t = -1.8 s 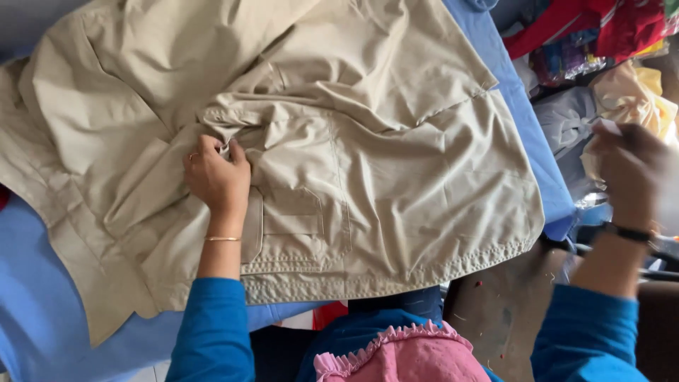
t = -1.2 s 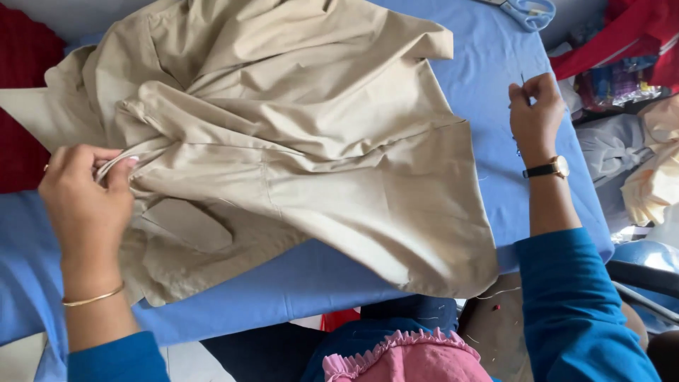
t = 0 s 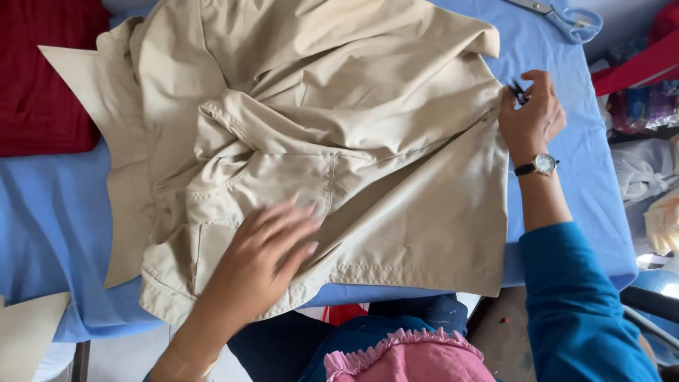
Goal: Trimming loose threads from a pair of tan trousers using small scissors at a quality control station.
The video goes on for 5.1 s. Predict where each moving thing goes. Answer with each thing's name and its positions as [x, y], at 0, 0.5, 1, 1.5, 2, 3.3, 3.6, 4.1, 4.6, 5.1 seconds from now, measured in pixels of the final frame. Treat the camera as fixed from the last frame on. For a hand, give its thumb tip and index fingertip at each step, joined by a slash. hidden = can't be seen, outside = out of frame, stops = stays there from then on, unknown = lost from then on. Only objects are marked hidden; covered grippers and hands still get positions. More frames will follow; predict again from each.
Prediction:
black thread snips with blue cord: [519, 93] [389, 157] [375, 152] [351, 149] [382, 127] [390, 129] [381, 145] [372, 149] stops
left hand: [308, 250]/[316, 220] [313, 190]/[281, 111] [326, 161]/[313, 138] [315, 145]/[315, 141] [273, 149]/[286, 161] [354, 147]/[351, 145] [352, 142]/[352, 140] [353, 144]/[352, 143] [353, 142]/[350, 140] [351, 140]/[345, 141]
right hand: [507, 88]/[521, 79] [368, 192]/[367, 144] [353, 157]/[351, 147] [332, 148]/[334, 144] [363, 133]/[364, 127] [372, 133]/[372, 127] [376, 152]/[374, 143] [363, 157]/[370, 148] [365, 155]/[367, 154] [363, 153]/[367, 154]

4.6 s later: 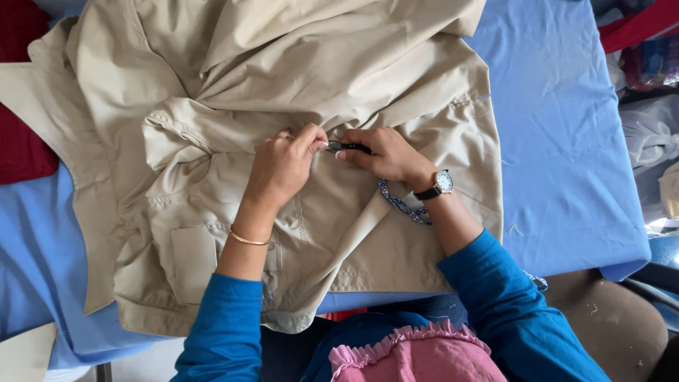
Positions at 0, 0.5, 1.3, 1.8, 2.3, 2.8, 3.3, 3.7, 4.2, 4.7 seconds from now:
tan garment: [276, 143] [276, 143] [276, 143] [276, 143] [276, 143] [275, 141] [279, 143] [283, 143] [290, 139] [290, 139]
black thread snips with blue cord: [348, 146] [347, 148] [345, 148] [410, 119] [533, 90] [516, 81] [481, 97] [408, 119] [430, 101] [428, 103]
left hand: [325, 144]/[322, 141] [323, 141]/[318, 142] [323, 140]/[317, 142] [273, 180]/[286, 190] [341, 211]/[335, 200] [259, 138]/[250, 143] [351, 162]/[350, 149] [366, 190]/[352, 118] [380, 133]/[372, 120] [344, 117]/[347, 121]
right hand: [340, 157]/[344, 154] [338, 155]/[344, 154] [336, 154]/[341, 155] [385, 124]/[389, 125] [498, 79]/[505, 80] [505, 76]/[508, 76] [459, 96]/[476, 98] [391, 127]/[392, 103] [413, 109]/[420, 89] [415, 107]/[421, 92]

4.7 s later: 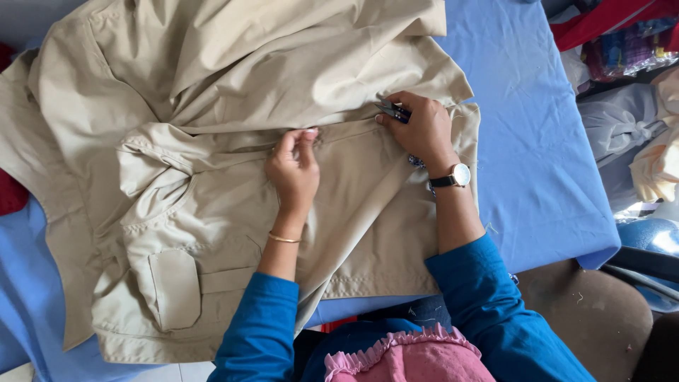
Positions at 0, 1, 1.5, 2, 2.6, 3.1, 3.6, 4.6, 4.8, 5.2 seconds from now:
black thread snips with blue cord: [395, 111] [366, 146] [357, 142] [354, 142] [662, 108] [493, 135] [459, 124] [402, 140] stops
left hand: [311, 132]/[314, 135] [336, 141]/[334, 142] [334, 136]/[333, 138] [335, 136]/[333, 138] [446, 344]/[462, 328] [292, 160]/[274, 149] [249, 164]/[246, 153] [378, 147]/[368, 133] [375, 140]/[369, 134] [354, 131]/[355, 133]
right hand: [382, 116]/[386, 101] [355, 159]/[365, 145] [349, 149]/[362, 145] [346, 146]/[359, 145] [678, 121]/[615, 124] [469, 137]/[487, 133] [436, 143]/[454, 115] [386, 150]/[392, 127] [386, 148]/[392, 129] [388, 147]/[394, 133]

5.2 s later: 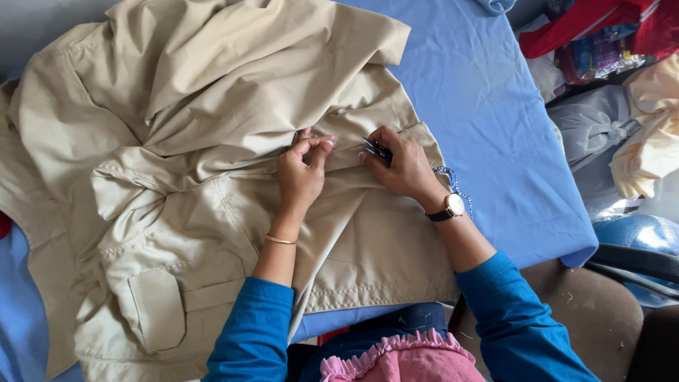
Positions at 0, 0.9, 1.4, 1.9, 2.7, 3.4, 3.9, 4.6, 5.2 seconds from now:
tan garment: [228, 180] [228, 180] [228, 180] [235, 177] [245, 172] [250, 171] [249, 170] [242, 170] [235, 174]
black thread snips with blue cord: [379, 151] [344, 160] [367, 165] [446, 129] [445, 126] [448, 123] [492, 100] [474, 93] [415, 132]
left hand: [332, 144]/[333, 146] [336, 148]/[337, 152] [320, 143]/[328, 155] [459, 256]/[455, 247] [386, 109]/[387, 112] [471, 307]/[468, 298] [413, 176]/[419, 169] [421, 134]/[413, 120] [376, 141]/[378, 149]
right hand: [365, 158]/[370, 144] [344, 168]/[357, 163] [360, 170]/[369, 163] [428, 133]/[440, 138] [432, 138]/[437, 135] [432, 127]/[442, 135] [477, 101]/[470, 107] [455, 95]/[449, 105] [401, 136]/[393, 135]

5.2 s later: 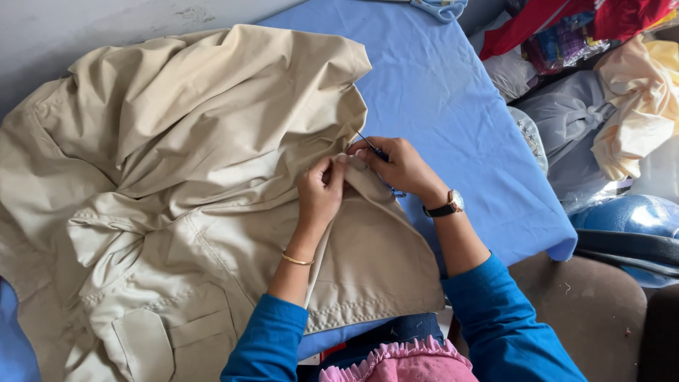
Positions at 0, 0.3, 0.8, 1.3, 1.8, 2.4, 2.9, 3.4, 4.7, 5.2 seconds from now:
black thread snips with blue cord: [376, 150] [365, 155] [353, 162] [363, 148] [359, 165] [384, 144] [342, 159] [342, 158] [368, 140] [384, 160]
left hand: [341, 161]/[346, 167] [330, 163]/[340, 171] [333, 168]/[341, 158] [333, 172]/[332, 165] [339, 162]/[345, 162] [329, 160]/[333, 158] [328, 160]/[332, 161] [328, 162]/[332, 164] [324, 162]/[327, 166] [329, 196]/[339, 209]
right hand: [362, 155]/[355, 154] [345, 170]/[349, 153] [338, 165]/[339, 155] [349, 159]/[351, 157] [345, 171]/[352, 163] [365, 150]/[372, 142] [342, 167]/[349, 160] [341, 167]/[347, 160] [358, 144]/[363, 144] [360, 172]/[363, 162]

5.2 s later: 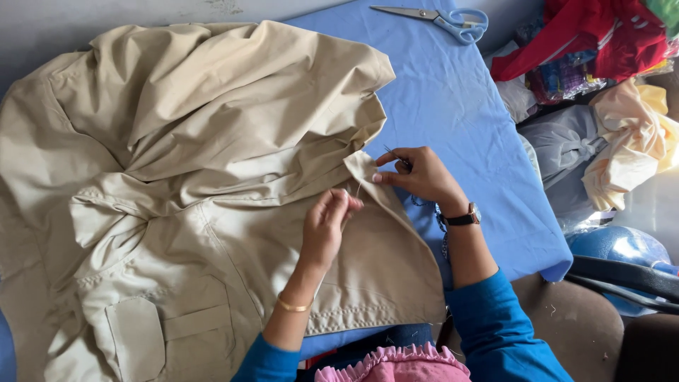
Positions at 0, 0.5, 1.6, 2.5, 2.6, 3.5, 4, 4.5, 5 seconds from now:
tan garment: [208, 199] [209, 205] [213, 201] [217, 205] [219, 205] [204, 223] [209, 233] stops
black thread snips with blue cord: [403, 166] [431, 193] [557, 307] [469, 260] [475, 266] [386, 311] [454, 280] [448, 323] [419, 303]
left hand: [348, 195]/[356, 209] [454, 371]/[449, 363] outside/[299, 373] [170, 320]/[190, 318] [173, 319]/[188, 311] [292, 306]/[268, 290] [248, 319]/[258, 320] [220, 381]/outside [365, 353]/[349, 318]
right hand: [379, 175]/[382, 165] [412, 197]/[417, 192] [548, 312]/[542, 306] [451, 250]/[467, 256] [458, 260]/[470, 266] [373, 313]/[368, 295] [434, 274]/[429, 269] [434, 327]/[421, 308] [392, 302]/[393, 296]

